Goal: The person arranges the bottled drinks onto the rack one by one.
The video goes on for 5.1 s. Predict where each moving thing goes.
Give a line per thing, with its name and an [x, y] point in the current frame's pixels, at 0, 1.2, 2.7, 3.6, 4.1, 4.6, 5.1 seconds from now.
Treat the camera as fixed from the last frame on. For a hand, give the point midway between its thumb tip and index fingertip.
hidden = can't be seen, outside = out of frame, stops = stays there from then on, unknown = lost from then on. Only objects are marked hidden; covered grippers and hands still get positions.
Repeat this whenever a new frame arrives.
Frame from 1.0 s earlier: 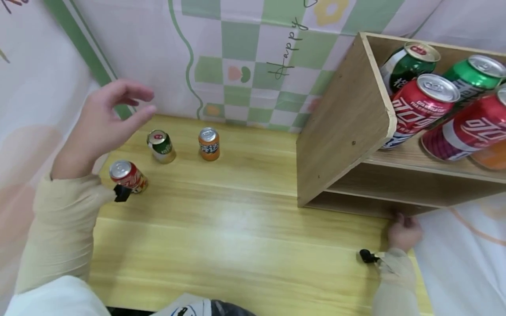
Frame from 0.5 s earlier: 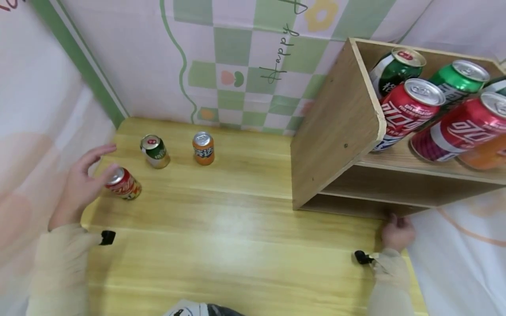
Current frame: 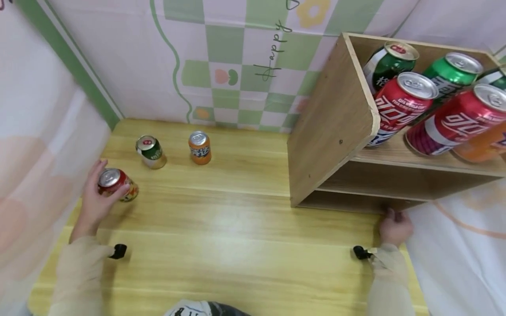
red and yellow Coca-Cola can: [119, 185] [117, 185] [120, 187] [138, 183] [152, 183] [171, 188] [195, 187]
left hand: [128, 172] [126, 180] [130, 178] [150, 174] [166, 175] [186, 181] [212, 182]

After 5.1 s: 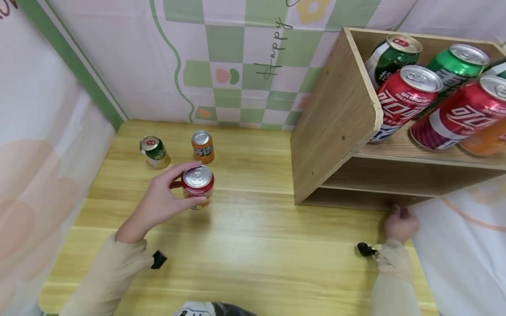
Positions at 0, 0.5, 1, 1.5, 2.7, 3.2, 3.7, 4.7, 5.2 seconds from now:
red and yellow Coca-Cola can: [198, 186] [226, 187] [258, 191] [301, 195] [388, 192] [389, 183] [390, 176] [403, 173] [405, 172]
left hand: [214, 181] [244, 184] [277, 189] [321, 197] [409, 193] [410, 183] [406, 179] [422, 168] [422, 166]

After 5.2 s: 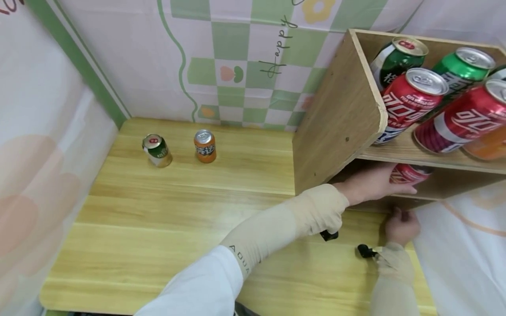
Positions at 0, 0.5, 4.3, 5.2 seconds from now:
red and yellow Coca-Cola can: [407, 175] [407, 175] hidden [436, 180]

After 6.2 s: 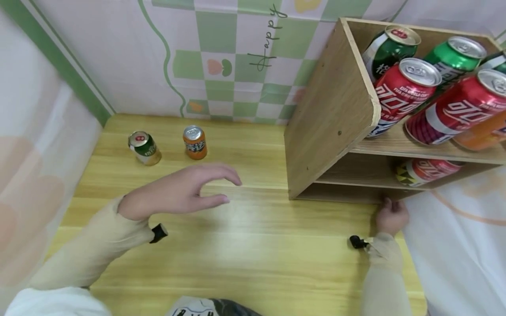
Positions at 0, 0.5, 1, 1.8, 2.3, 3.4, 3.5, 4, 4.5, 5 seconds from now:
left hand: [245, 194] [211, 149] [212, 128] [212, 135] [210, 136] stops

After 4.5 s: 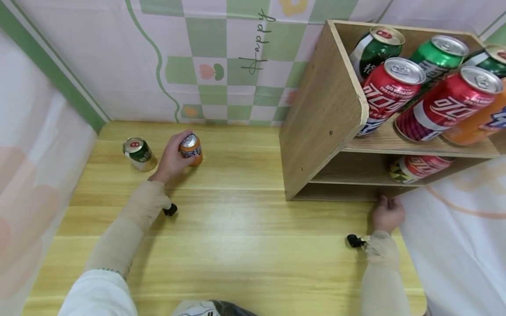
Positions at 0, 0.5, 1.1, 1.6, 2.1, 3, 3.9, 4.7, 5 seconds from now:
small orange Fanta can: [191, 149] [190, 150] [192, 153] [200, 159] [213, 169] [255, 188] [333, 205] [368, 185] [382, 178]
left hand: [205, 144] [204, 143] [207, 148] [216, 156] [231, 166] [276, 188] [353, 206] [387, 184] [399, 176]

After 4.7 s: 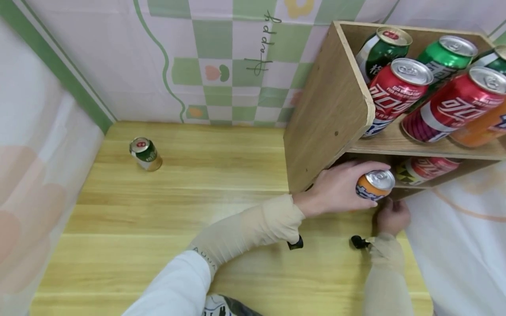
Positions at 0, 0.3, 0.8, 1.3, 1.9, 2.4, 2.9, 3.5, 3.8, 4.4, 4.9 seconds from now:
small orange Fanta can: [373, 186] [388, 179] [394, 172] [401, 167] [401, 166] [402, 166] [402, 165] [401, 165] [391, 167] stops
left hand: [393, 185] [405, 178] [408, 174] [415, 169] [415, 164] [418, 163] [421, 163] [411, 171] [401, 178] [353, 204] [296, 204]

